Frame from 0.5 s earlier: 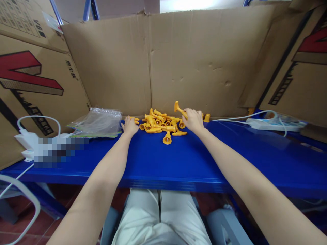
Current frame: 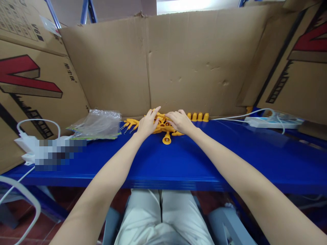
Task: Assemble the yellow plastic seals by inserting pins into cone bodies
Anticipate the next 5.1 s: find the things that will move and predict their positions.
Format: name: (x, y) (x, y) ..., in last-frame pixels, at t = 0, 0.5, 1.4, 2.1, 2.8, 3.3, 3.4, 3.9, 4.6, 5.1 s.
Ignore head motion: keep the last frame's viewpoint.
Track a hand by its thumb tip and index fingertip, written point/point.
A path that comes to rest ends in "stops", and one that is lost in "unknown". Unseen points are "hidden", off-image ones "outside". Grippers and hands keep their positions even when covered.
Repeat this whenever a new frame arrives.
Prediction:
yellow T-handle spiral pin: (159, 115) (158, 113) (158, 120) (152, 117) (130, 113) (126, 114) (126, 115) (128, 117) stops
yellow plastic cone body: (168, 117) (167, 117) (168, 119) (176, 113) (201, 124) (191, 121) (189, 120) stops
left hand: (158, 119)/(160, 107) (157, 119)/(161, 111) (157, 122)/(158, 115) (151, 120)/(151, 115) (136, 117)/(136, 113) (129, 123)/(131, 116) (129, 124)/(131, 117) (132, 127)/(132, 120) (134, 126)/(134, 123) (136, 126)/(135, 123)
right hand: (168, 120)/(165, 117) (168, 119)/(165, 115) (170, 120)/(167, 118) (177, 115)/(176, 113) (200, 123)/(202, 122) unknown

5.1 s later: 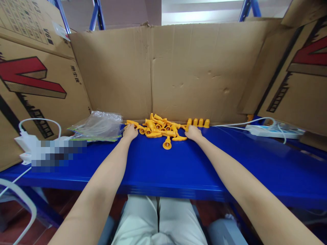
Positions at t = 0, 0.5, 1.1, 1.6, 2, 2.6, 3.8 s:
yellow T-handle spiral pin: (177, 126) (174, 111) (159, 120) (159, 123) (159, 123) (153, 117) hidden
yellow plastic cone body: (186, 128) (183, 117) (168, 121) (169, 122) (169, 123) (190, 115) (194, 125)
left hand: (136, 129)/(136, 126) (146, 119)/(146, 110) (155, 123)/(156, 116) (156, 125)/(156, 119) (157, 126)/(156, 119) (148, 121)/(149, 117) unknown
right hand: (187, 132)/(188, 128) (183, 120)/(182, 113) (167, 125)/(167, 120) (169, 125)/(168, 120) (171, 125)/(168, 121) (189, 116)/(189, 115) (195, 131)/(195, 130)

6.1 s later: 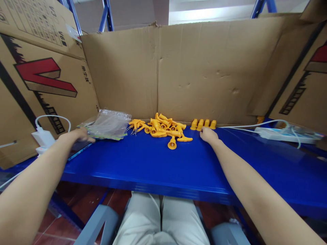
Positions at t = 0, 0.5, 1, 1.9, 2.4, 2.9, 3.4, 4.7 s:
yellow T-handle spiral pin: (184, 139) (184, 139) (184, 139) (184, 139) (184, 139) (184, 139) (185, 139) (166, 123)
left hand: (94, 141)/(84, 132) (95, 142)/(84, 132) (93, 142)/(83, 133) (97, 134)/(95, 123) (126, 136)/(125, 132) unknown
right hand: (201, 132)/(201, 131) (201, 132)/(199, 130) (200, 132)/(199, 130) (199, 131)/(197, 130) (199, 132)/(198, 131) (188, 128)/(187, 130) (181, 132)/(182, 130) (173, 129)/(172, 127)

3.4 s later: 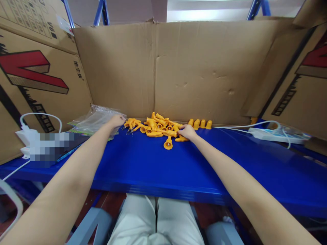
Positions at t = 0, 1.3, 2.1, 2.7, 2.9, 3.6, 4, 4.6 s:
yellow T-handle spiral pin: (181, 139) (163, 122) (162, 124) (156, 119) (153, 119) (138, 113) (137, 115) (135, 119)
yellow plastic cone body: hidden (173, 125) (172, 124) (204, 120) (208, 127) (203, 126) stops
left hand: (126, 121)/(128, 121) (158, 126)/(160, 120) (159, 128)/(158, 121) (151, 122)/(152, 120) (149, 122)/(151, 120) (152, 120)/(141, 111) unknown
right hand: (178, 132)/(179, 130) (170, 129)/(169, 127) (172, 127)/(170, 123) (201, 121)/(204, 119) (205, 128)/(208, 127) (199, 132)/(200, 130) stops

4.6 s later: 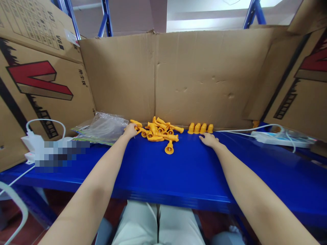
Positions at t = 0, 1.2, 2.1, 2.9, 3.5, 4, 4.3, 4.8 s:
yellow T-handle spiral pin: hidden (163, 136) (163, 128) (162, 127) (164, 130) (161, 131) (161, 132) (144, 119)
yellow plastic cone body: hidden (172, 137) (172, 129) (172, 126) (173, 127) (172, 131) (174, 128) (212, 128)
left hand: (137, 131)/(138, 128) (161, 137)/(165, 136) (162, 131)/(162, 126) (162, 131)/(160, 125) (162, 134)/(161, 132) (160, 133)/(160, 131) (158, 135)/(159, 133) (144, 125)/(146, 119)
right hand: (200, 136)/(200, 135) (169, 138)/(170, 138) (173, 131)/(172, 129) (176, 125)/(172, 125) (176, 127)/(173, 126) (173, 134)/(172, 131) (177, 129)/(175, 127) (212, 128)/(214, 127)

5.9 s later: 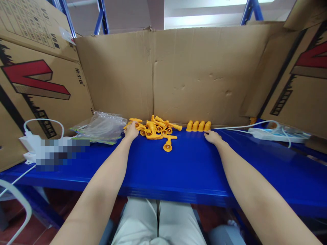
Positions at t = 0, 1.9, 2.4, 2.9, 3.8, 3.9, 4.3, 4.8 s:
yellow cone body with T-handle pin: (168, 145) (168, 145) (168, 145) (176, 145) (168, 127) stops
left hand: (136, 131)/(139, 123) (89, 145)/(77, 134) (92, 136)/(91, 123) (163, 134)/(165, 132) (163, 130)/(165, 124) (163, 130)/(165, 123) (163, 132)/(164, 126) (162, 133)/(161, 129)
right hand: (205, 134)/(203, 133) (205, 135)/(205, 135) (174, 134)/(169, 134) (170, 138)/(170, 141) (172, 131)/(171, 129) (173, 131)/(171, 129) (174, 131)/(172, 130) (175, 128)/(171, 129)

